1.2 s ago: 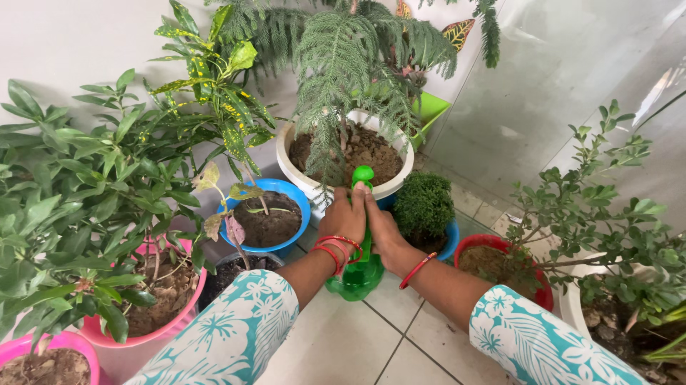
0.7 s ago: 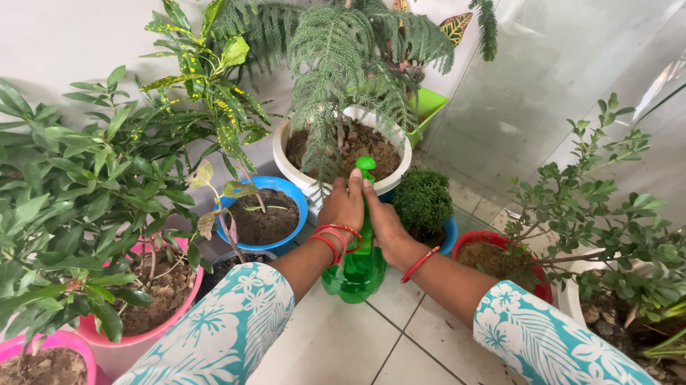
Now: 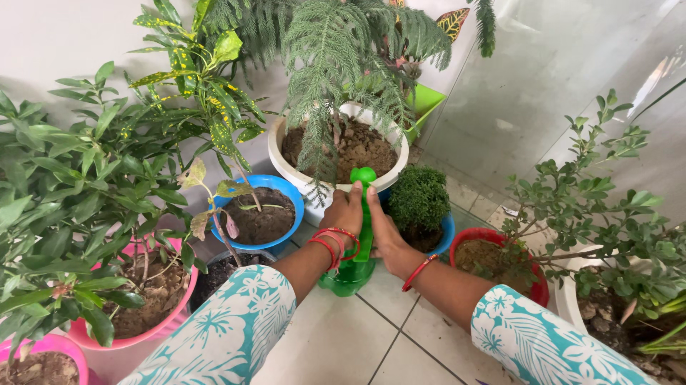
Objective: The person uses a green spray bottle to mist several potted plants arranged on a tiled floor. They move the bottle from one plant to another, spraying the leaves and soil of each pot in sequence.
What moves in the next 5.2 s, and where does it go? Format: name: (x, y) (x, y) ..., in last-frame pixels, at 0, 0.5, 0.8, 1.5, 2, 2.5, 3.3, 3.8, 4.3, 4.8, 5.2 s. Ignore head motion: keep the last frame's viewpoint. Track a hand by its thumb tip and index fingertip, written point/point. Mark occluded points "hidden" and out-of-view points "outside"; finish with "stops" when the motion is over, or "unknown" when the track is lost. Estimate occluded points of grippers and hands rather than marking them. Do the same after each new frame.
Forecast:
green spray bottle: (357, 246) (356, 247) (358, 251) (362, 245) (361, 246) (360, 253) (359, 253) (355, 251) (343, 242) (332, 240) (328, 241)
left hand: (358, 185)/(349, 202) (362, 191)/(344, 205) (364, 186)/(349, 197) (360, 174)/(353, 182) (356, 177)/(349, 188) (355, 185)/(349, 196) (351, 186)/(344, 198) (346, 190)/(334, 198) (348, 189)/(328, 195) (315, 160)/(306, 175) (308, 163)/(298, 173)
right hand: (374, 191)/(356, 209) (370, 199)/(356, 216) (372, 187)/(354, 207) (368, 177)/(351, 196) (367, 187)/(349, 205) (364, 196)/(350, 215) (360, 197)/(347, 215) (353, 194)/(341, 209) (339, 189)/(331, 215) (328, 164)/(321, 187) (320, 174)/(311, 198)

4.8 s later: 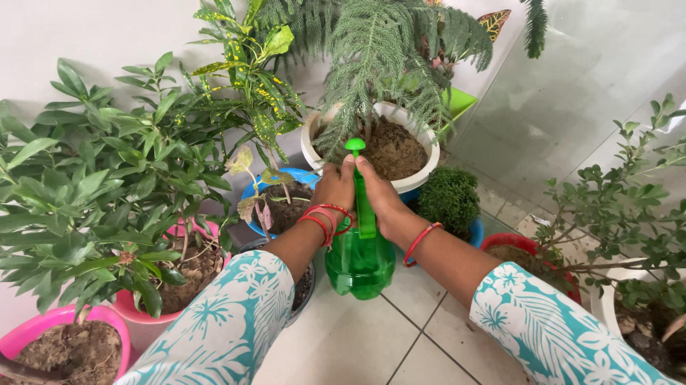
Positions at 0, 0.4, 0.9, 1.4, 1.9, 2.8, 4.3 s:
green spray bottle: (360, 235) (357, 236) (366, 244) (367, 239) (363, 241) (371, 245) (381, 248)
left hand: (350, 156)/(339, 171) (343, 158)/(332, 168) (362, 175)/(350, 181) (364, 188)/(347, 185) (366, 196)/(345, 187) (382, 195)/(360, 185) (391, 193)/(373, 192)
right hand: (362, 161)/(352, 184) (354, 170)/(342, 193) (367, 188)/(352, 211) (367, 201)/(354, 222) (363, 207)/(354, 223) (374, 207)/(360, 219) (393, 206)/(375, 221)

